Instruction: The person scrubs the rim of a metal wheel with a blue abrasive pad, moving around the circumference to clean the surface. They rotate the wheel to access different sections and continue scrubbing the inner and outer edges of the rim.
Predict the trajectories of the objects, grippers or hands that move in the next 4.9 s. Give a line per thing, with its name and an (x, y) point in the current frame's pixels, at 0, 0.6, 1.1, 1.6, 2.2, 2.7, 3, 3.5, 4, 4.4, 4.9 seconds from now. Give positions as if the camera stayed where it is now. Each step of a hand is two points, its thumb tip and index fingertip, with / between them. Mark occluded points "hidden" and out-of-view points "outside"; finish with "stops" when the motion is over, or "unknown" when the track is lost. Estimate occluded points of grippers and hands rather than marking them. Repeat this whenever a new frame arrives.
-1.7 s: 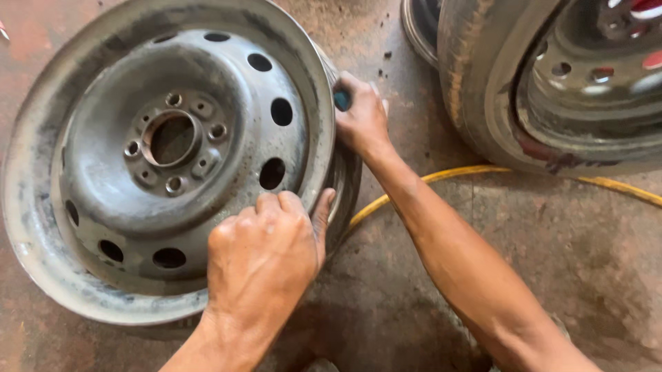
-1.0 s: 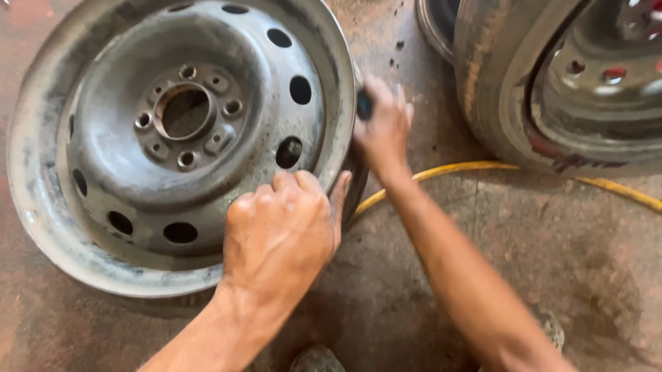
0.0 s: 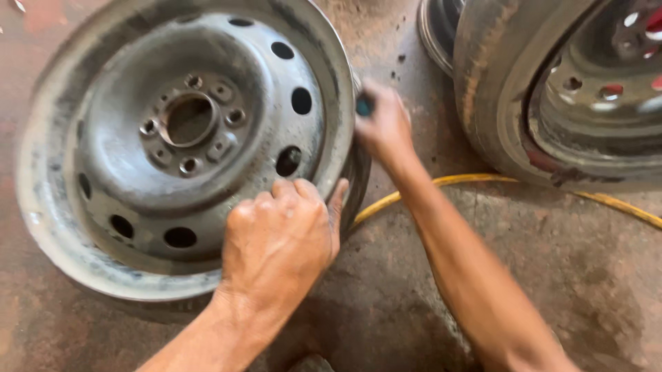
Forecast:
blue and brown abrasive pad: (364, 105) (359, 92) (363, 203) (366, 113) (363, 103) (363, 132) (368, 179) (370, 120) (377, 142) (376, 173) (363, 98)
left hand: (342, 187)/(298, 210) (342, 189)/(298, 210) (336, 187)/(299, 206) (343, 188)/(300, 214) (344, 189)/(300, 209) (337, 204)/(301, 215) (266, 257)/(218, 253) (334, 220)/(297, 234) (350, 216)/(294, 240) (350, 215)/(298, 233) (346, 213)/(298, 233)
right hand: (343, 109)/(360, 105) (332, 96)/(344, 85) (348, 166)/(360, 169) (347, 112)/(357, 107) (343, 103)/(355, 93) (343, 126)/(357, 123) (357, 163)/(364, 168) (349, 117)/(361, 115) (356, 133)/(373, 123) (358, 143)/(371, 139) (348, 109)/(352, 95)

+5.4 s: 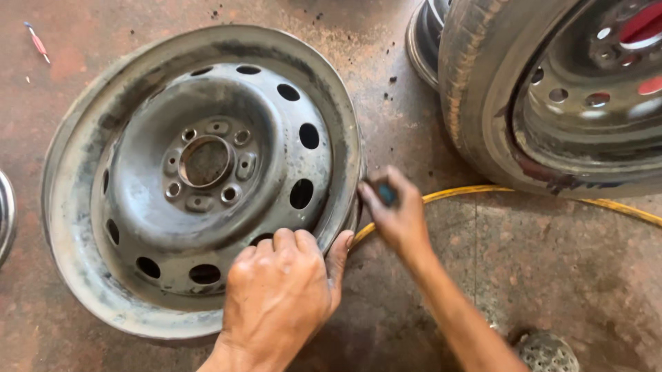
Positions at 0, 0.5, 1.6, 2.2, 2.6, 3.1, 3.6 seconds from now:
gray steel wheel rim: (204, 174) (198, 168) (202, 185) (198, 176) (200, 183) (207, 240) (310, 344)
blue and brown abrasive pad: (385, 192) (377, 152) (379, 213) (396, 245) (421, 220) (374, 253) hidden
left hand: (347, 235)/(301, 258) (346, 234)/(298, 259) (349, 242)/(299, 265) (326, 249)/(281, 261) (331, 263)/(286, 272) (307, 297)/(294, 303) (292, 331)/(267, 337)
right hand: (357, 182)/(364, 181) (356, 151)/(365, 156) (360, 183)/(367, 179) (372, 234)/(379, 237) (424, 201)/(420, 192) (374, 238)/(370, 238) (388, 232)/(378, 226)

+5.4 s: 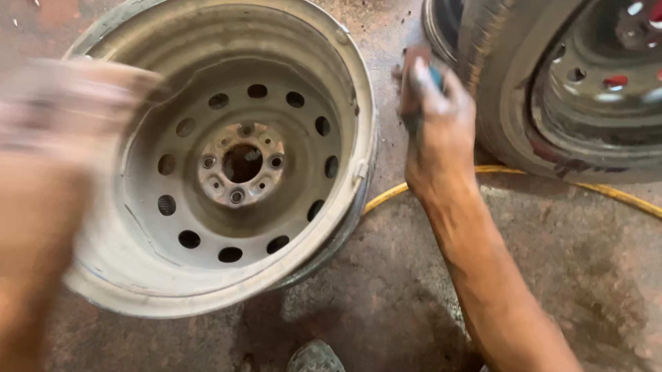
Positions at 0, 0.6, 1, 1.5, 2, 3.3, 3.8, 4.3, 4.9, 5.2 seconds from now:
gray steel wheel rim: (228, 160) (218, 156) (216, 152) (220, 157) (209, 158) (208, 144) (217, 143) (228, 140) (214, 149) (212, 147)
blue and brown abrasive pad: (422, 76) (366, 197) (360, 153) (367, 159) (356, 156) (362, 168) (367, 169) (358, 124) (360, 216) (358, 214)
left hand: (189, 9)/outside (345, 189)/(335, 120) (349, 183)/(332, 118) (344, 184)/(329, 122) (344, 186)/(327, 122) (354, 175)/(335, 118) (355, 183)/(337, 128) (334, 177)/(304, 192) (350, 171)/(319, 186) (352, 172)/(320, 182)
right hand: (419, 73)/(411, 67) (349, 175)/(360, 185) (340, 139)/(353, 148) (345, 151)/(361, 161) (339, 152)/(355, 157) (342, 163)/(349, 158) (351, 161)/(361, 157) (342, 120)/(349, 112) (345, 199)/(351, 200) (347, 184)/(355, 187)

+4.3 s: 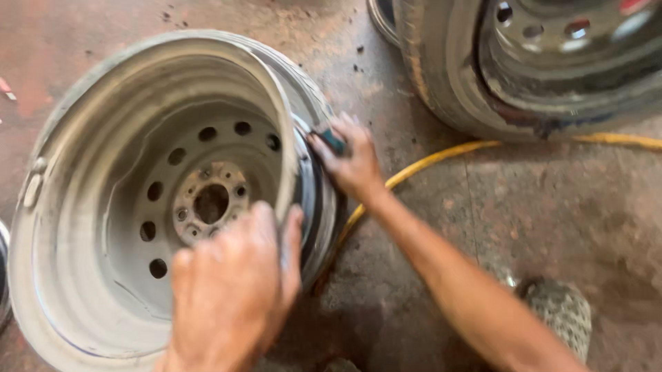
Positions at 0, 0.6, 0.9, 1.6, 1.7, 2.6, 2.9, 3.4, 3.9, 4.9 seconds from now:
gray steel wheel rim: (176, 205) (170, 210) (166, 210) (174, 218) (175, 218) (171, 197) (157, 208) (152, 203) stops
blue and brown abrasive pad: (330, 139) (348, 236) (346, 233) (350, 220) (345, 178) (336, 177) (339, 212) (317, 124) (333, 160) (338, 163)
left hand: (299, 217)/(272, 237) (317, 203)/(291, 223) (319, 206)/(290, 219) (314, 200)/(292, 231) (318, 206)/(293, 236) (293, 237)/(257, 260) (300, 199)/(272, 228) (301, 203)/(274, 228) (299, 201)/(275, 221) (303, 192)/(278, 218)
right hand: (312, 139)/(318, 129) (328, 221)/(336, 220) (329, 204)/(338, 206) (329, 205)/(338, 201) (324, 172)/(330, 165) (322, 166)/(334, 161) (317, 188)/(339, 191) (299, 130)/(315, 121) (312, 160)/(330, 153) (316, 158)/(334, 161)

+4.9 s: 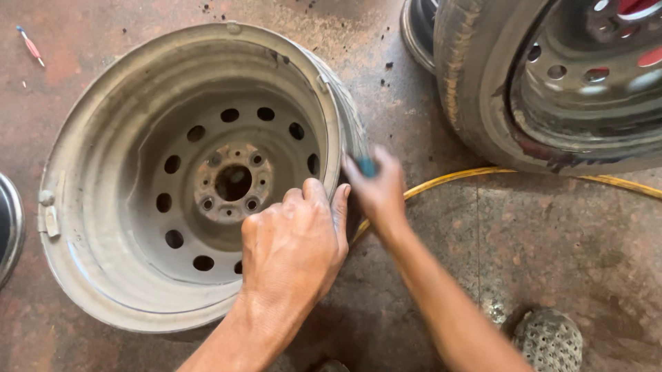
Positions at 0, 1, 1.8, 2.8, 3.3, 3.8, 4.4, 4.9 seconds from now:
gray steel wheel rim: (202, 179) (192, 198) (191, 201) (188, 191) (188, 188) (184, 189) (184, 182) (183, 184)
blue and brown abrasive pad: (365, 166) (370, 167) (381, 188) (363, 213) (359, 158) (359, 184) (360, 137) (358, 207)
left hand: (346, 186)/(316, 209) (351, 197)/(324, 212) (333, 232)/(301, 242) (333, 213)/(306, 218) (332, 215)/(302, 225) (334, 215)/(304, 225) (342, 220)/(309, 227) (332, 203)/(305, 216)
right hand: (345, 159)/(361, 164) (354, 164)/(364, 173) (388, 214)/(381, 198) (343, 191)/(357, 207) (343, 160)/(355, 170) (344, 179)/(352, 174) (344, 147)/(360, 151) (339, 192)/(353, 185)

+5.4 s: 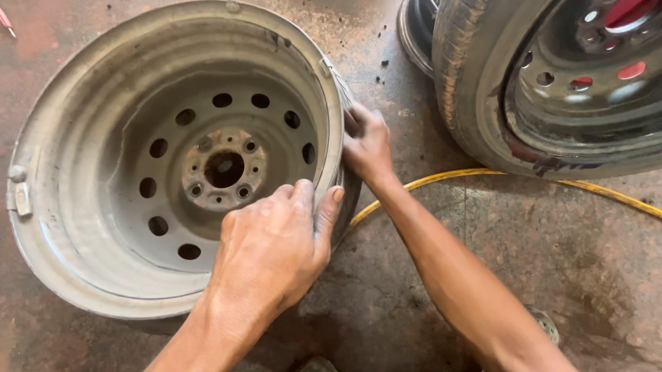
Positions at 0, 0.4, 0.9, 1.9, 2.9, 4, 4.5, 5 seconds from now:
gray steel wheel rim: (186, 161) (189, 164) (192, 172) (197, 170) (200, 174) (195, 161) (193, 157) (193, 169)
blue and brown abrasive pad: (351, 125) (352, 205) (364, 151) (361, 189) (358, 146) (358, 209) (355, 144) (362, 159)
left hand: (331, 198)/(305, 211) (329, 207)/(294, 215) (331, 227)/(282, 245) (349, 200)/(309, 219) (345, 206)/(311, 226) (344, 206)/(312, 217) (343, 201)/(312, 213) (342, 201)/(313, 212)
right hand: (333, 138)/(346, 132) (337, 194)/(349, 206) (349, 141)/(357, 143) (343, 172)/(354, 175) (343, 146)/(345, 138) (345, 203)/(352, 202) (341, 150)/(357, 146) (343, 149)/(352, 152)

